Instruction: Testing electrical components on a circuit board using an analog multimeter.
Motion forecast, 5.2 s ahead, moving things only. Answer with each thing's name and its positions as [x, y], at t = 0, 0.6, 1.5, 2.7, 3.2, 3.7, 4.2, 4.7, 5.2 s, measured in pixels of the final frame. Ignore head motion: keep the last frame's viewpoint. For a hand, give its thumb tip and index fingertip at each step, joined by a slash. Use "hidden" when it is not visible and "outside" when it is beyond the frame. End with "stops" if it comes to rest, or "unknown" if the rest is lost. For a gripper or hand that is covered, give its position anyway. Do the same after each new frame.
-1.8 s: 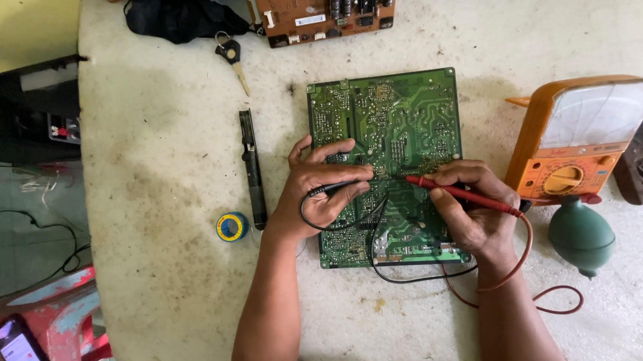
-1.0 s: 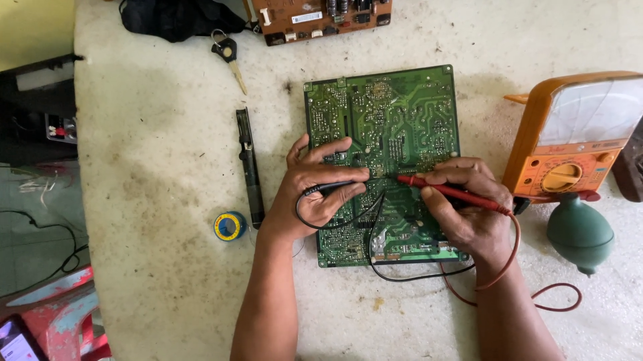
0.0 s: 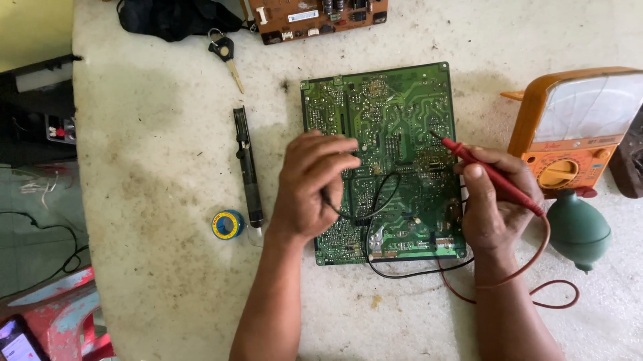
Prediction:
black multimeter probe: [332, 178] [363, 193] [326, 182] [341, 181] stops
left hand: [341, 169]/[356, 165] [372, 187]/[380, 164] [301, 184]/[326, 142] [365, 178]/[367, 174] [366, 180]/[366, 176] [368, 178]/[368, 170] [363, 177]/[363, 173] stops
right hand: [473, 166]/[477, 157] [468, 166]/[470, 158] [471, 167]/[474, 160] [464, 171]/[468, 164] stops

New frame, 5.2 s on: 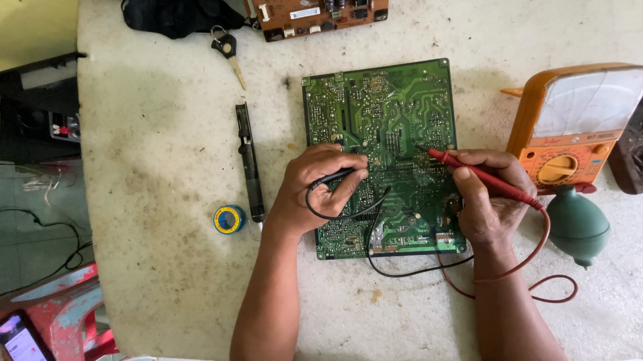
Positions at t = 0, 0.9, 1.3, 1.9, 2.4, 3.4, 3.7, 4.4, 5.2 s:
red multimeter probe: [482, 176] [482, 177] [483, 177] [483, 177] [483, 177] [484, 178] [483, 177] [483, 176] [476, 154]
black multimeter probe: [337, 175] [342, 177] [340, 176] [339, 177] [337, 176] [338, 179] [338, 176] [336, 175] [286, 158]
left hand: [363, 172]/[363, 169] [373, 178]/[373, 170] [369, 174]/[366, 171] [370, 176]/[368, 171] [368, 176]/[368, 169] [370, 179]/[369, 173] [369, 176]/[367, 168] [367, 175]/[367, 168] [300, 132]/[311, 115]
right hand: [461, 166]/[466, 161] [462, 167]/[464, 160] [461, 167]/[465, 160] [462, 167]/[465, 160] [461, 167]/[464, 160] [461, 168]/[464, 161] [461, 167]/[465, 160] [462, 167]/[465, 161] [434, 164]/[459, 144]

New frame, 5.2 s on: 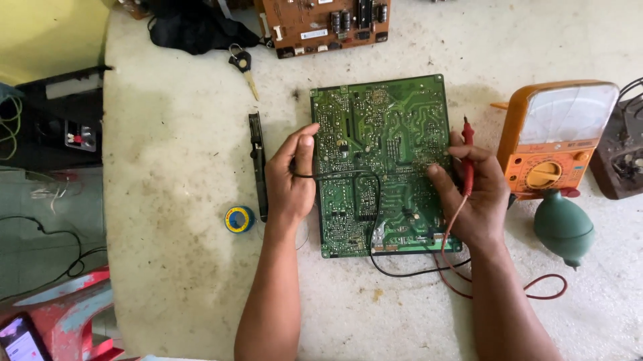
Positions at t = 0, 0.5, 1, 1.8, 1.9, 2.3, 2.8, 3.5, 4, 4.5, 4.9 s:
large green circuit board: [384, 166] [393, 158] stops
red multimeter probe: [468, 158] [500, 161] stops
black multimeter probe: [295, 160] [297, 158] [291, 151] stops
left hand: [309, 137]/[318, 123] [315, 153]/[301, 128] [309, 150]/[301, 131] stops
right hand: [430, 168]/[452, 150] [456, 164]/[485, 160] [456, 165]/[486, 162] [459, 163]/[487, 162] [462, 162]/[487, 163] [465, 162]/[490, 165] [465, 161]/[491, 163] [465, 158]/[492, 161] [461, 161]/[492, 162] [453, 162]/[491, 160] [453, 162]/[490, 160]

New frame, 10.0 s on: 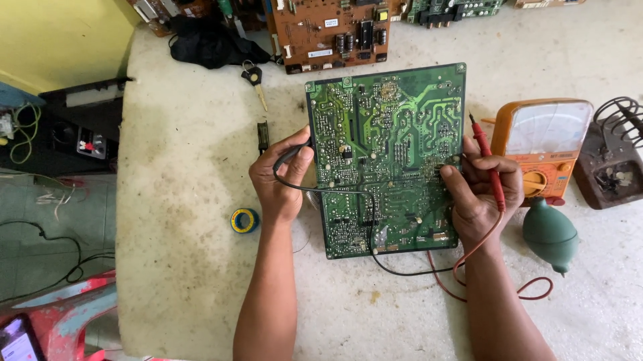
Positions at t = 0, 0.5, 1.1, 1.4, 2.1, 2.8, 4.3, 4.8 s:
large green circuit board: [389, 162] [389, 164] [389, 164] [388, 163] [388, 164] [388, 161] [385, 185] [382, 186]
red multimeter probe: [490, 164] [490, 165] [491, 165] [490, 165] [491, 166] [490, 165] [469, 180] [474, 178]
black multimeter probe: [291, 152] [291, 153] [292, 153] [292, 152] [291, 154] [289, 152] [303, 143] [288, 145]
right hand: [445, 167]/[477, 165] [444, 168]/[478, 166] [444, 168]/[478, 165] [445, 168]/[478, 166] [444, 167]/[478, 165] [444, 167]/[478, 164] [441, 182]/[459, 170] [468, 175]/[458, 162]

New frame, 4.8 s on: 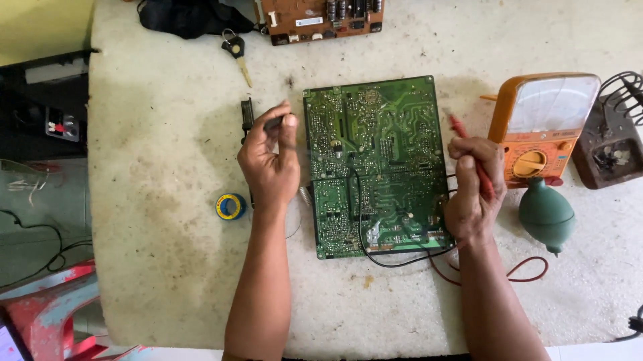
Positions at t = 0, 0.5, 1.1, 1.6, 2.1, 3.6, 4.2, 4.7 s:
red multimeter probe: [474, 158] [461, 161] [453, 158] [470, 165] [471, 165] [476, 178] stops
black multimeter probe: [274, 123] [314, 145] [338, 140] [323, 128] [345, 101] [351, 111] stops
left hand: [289, 121]/[291, 112] [331, 144]/[333, 133] [346, 143]/[348, 129] [338, 129]/[335, 115] [356, 95]/[356, 100] [373, 110]/[366, 112] stops
right hand: [468, 155]/[457, 141] [449, 151]/[454, 145] [444, 148]/[442, 141] [454, 147]/[459, 141] [449, 151]/[454, 142] [446, 163]/[446, 162] stops

